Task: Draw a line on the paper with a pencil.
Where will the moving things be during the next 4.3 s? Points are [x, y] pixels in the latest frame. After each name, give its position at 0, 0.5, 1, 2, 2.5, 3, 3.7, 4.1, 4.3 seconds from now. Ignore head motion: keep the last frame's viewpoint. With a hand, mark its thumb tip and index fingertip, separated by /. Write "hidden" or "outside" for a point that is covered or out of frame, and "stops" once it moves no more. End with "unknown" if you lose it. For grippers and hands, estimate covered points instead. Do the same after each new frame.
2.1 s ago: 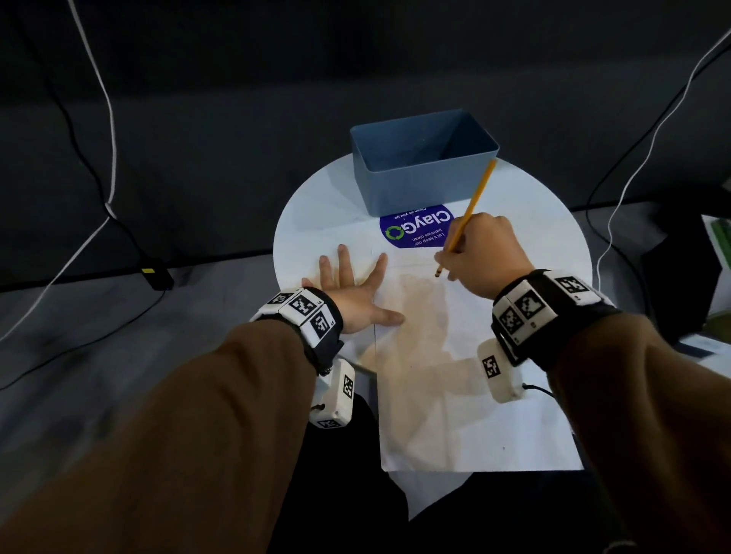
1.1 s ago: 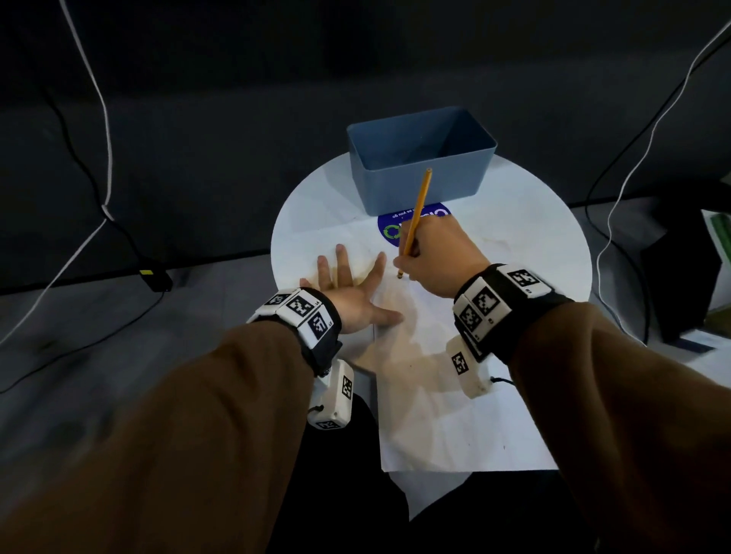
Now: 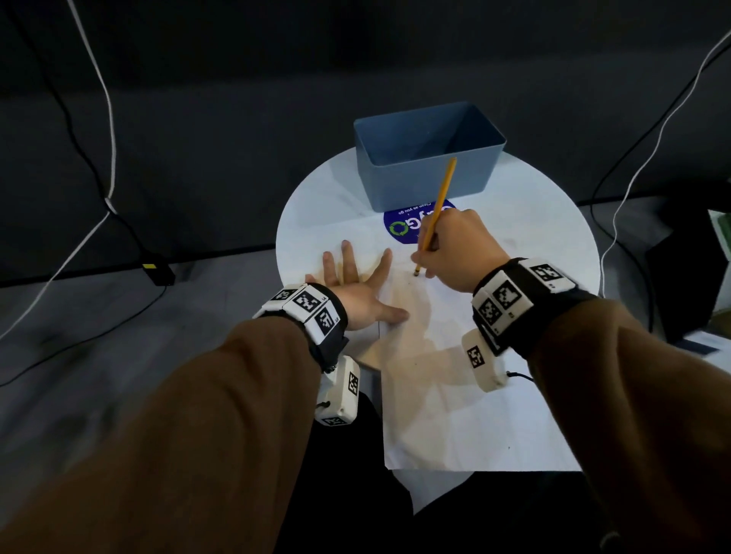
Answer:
yellow pencil: [436, 216] [442, 215] [468, 212] [455, 215] [511, 211] [500, 214] [501, 215] [449, 222] [495, 213]
right hand: [415, 253]/[425, 257] [420, 249]/[430, 253] [440, 243]/[450, 248] [434, 247]/[442, 252] [483, 244]/[490, 247] [473, 245]/[479, 248] [476, 251]/[481, 255] [428, 253]/[435, 256] [470, 246]/[475, 247]

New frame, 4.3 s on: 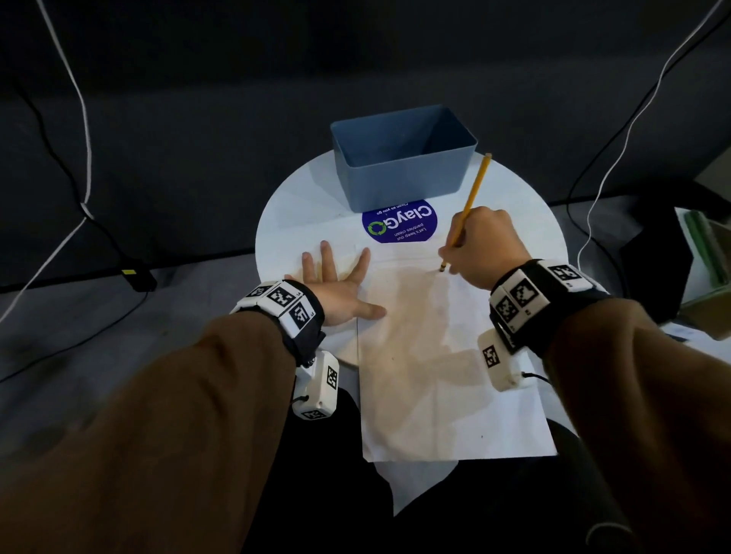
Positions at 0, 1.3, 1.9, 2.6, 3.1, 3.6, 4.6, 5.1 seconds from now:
yellow pencil: [466, 211] [506, 213] [512, 215] [522, 212] [502, 211] [456, 207] [406, 217] [406, 217]
right hand: [444, 244]/[449, 244] [479, 247]/[484, 250] [478, 244]/[487, 250] [495, 243]/[500, 249] [471, 243]/[478, 247] [422, 240]/[431, 248] [380, 251]/[391, 255] [383, 250]/[393, 254]

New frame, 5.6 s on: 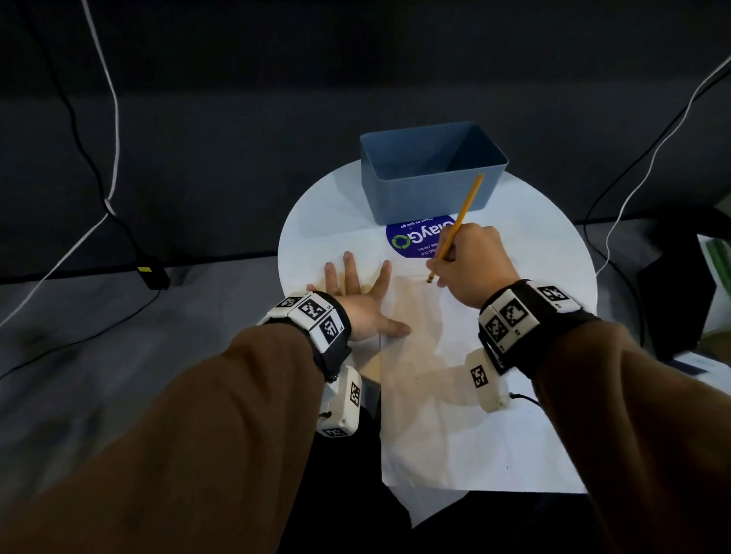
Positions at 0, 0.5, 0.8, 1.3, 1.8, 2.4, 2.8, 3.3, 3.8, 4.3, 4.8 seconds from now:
yellow pencil: [456, 227] [460, 230] [489, 231] [471, 233] [474, 230] [503, 234] [480, 238] [463, 235] [467, 228] [463, 231] [478, 229]
right hand: [429, 257]/[439, 261] [431, 259]/[439, 266] [458, 258]/[464, 266] [443, 261]/[450, 267] [445, 261]/[451, 267] [466, 261]/[473, 268] [445, 263]/[455, 269] [432, 263]/[444, 263] [433, 254]/[443, 261] [435, 261]/[446, 259] [455, 258]/[464, 258]

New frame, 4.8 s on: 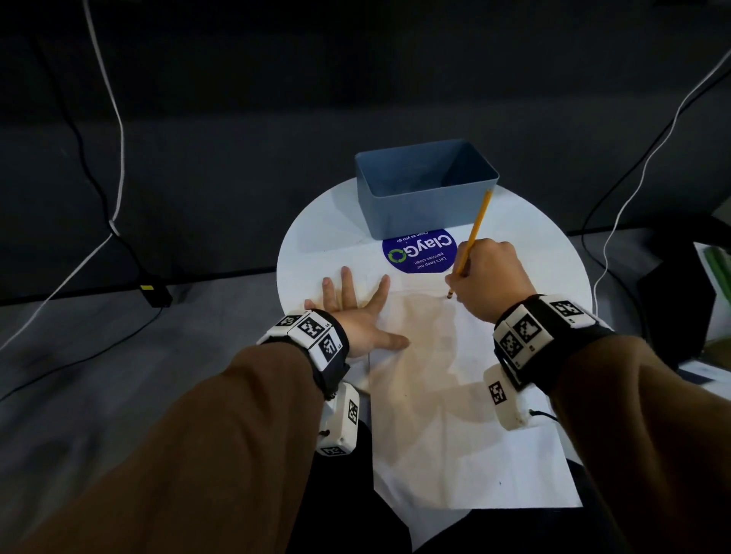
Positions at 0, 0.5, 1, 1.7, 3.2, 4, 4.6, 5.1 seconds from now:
yellow pencil: [471, 242] [483, 241] [464, 246] [503, 240] [490, 242] [531, 236] [511, 256] [519, 258]
right hand: [449, 271]/[458, 270] [459, 271]/[465, 272] [435, 274]/[445, 275] [478, 269]/[483, 274] [461, 273]/[468, 277] [500, 267]/[505, 271] [479, 284]/[487, 292] [487, 283]/[493, 291]

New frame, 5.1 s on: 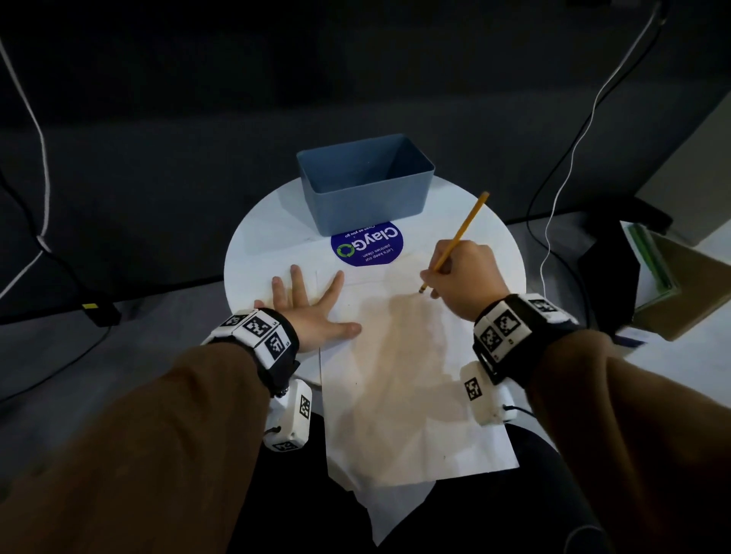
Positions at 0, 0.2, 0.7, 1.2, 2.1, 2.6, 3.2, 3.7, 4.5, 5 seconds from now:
yellow pencil: [455, 242] [469, 237] [446, 233] [424, 245] [426, 240] [427, 241] [432, 238] [416, 218] [347, 234] [350, 230]
left hand: [363, 329]/[340, 276] [361, 329]/[339, 275] [363, 328]/[337, 274] [355, 313]/[315, 263] [315, 287]/[317, 272] [329, 312]/[322, 275] [339, 308]/[323, 266] [343, 311]/[324, 268] stops
right hand: [428, 268]/[434, 275] [454, 265]/[456, 271] [431, 264]/[434, 269] [421, 270]/[421, 262] [417, 268]/[422, 264] [418, 269]/[423, 264] [417, 268]/[423, 267] [390, 250]/[397, 254] [328, 267]/[341, 269] [337, 264]/[349, 261]

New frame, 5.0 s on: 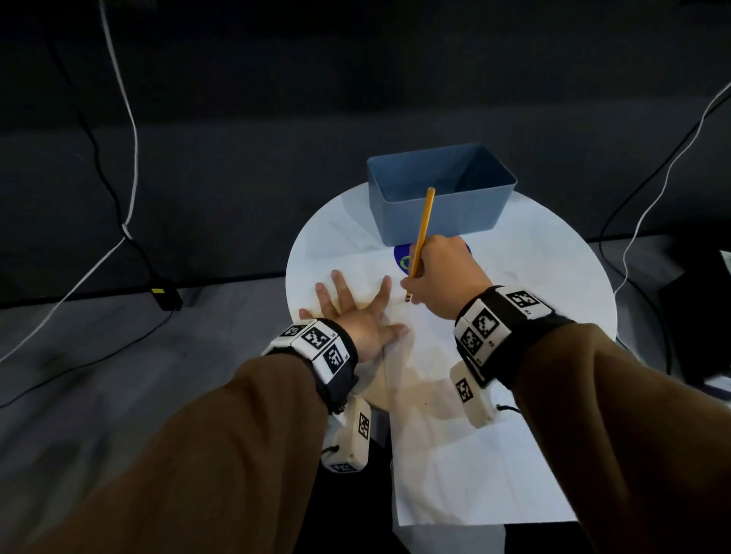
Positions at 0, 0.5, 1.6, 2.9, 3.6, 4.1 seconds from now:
yellow pencil: [420, 244] [424, 245] [459, 243] [434, 249] [436, 252] [463, 241]
right hand: [402, 279]/[417, 277] [400, 281]/[416, 278] [433, 276]/[446, 276] [412, 285]/[425, 289] [414, 284]/[424, 287] [441, 276]/[447, 278]

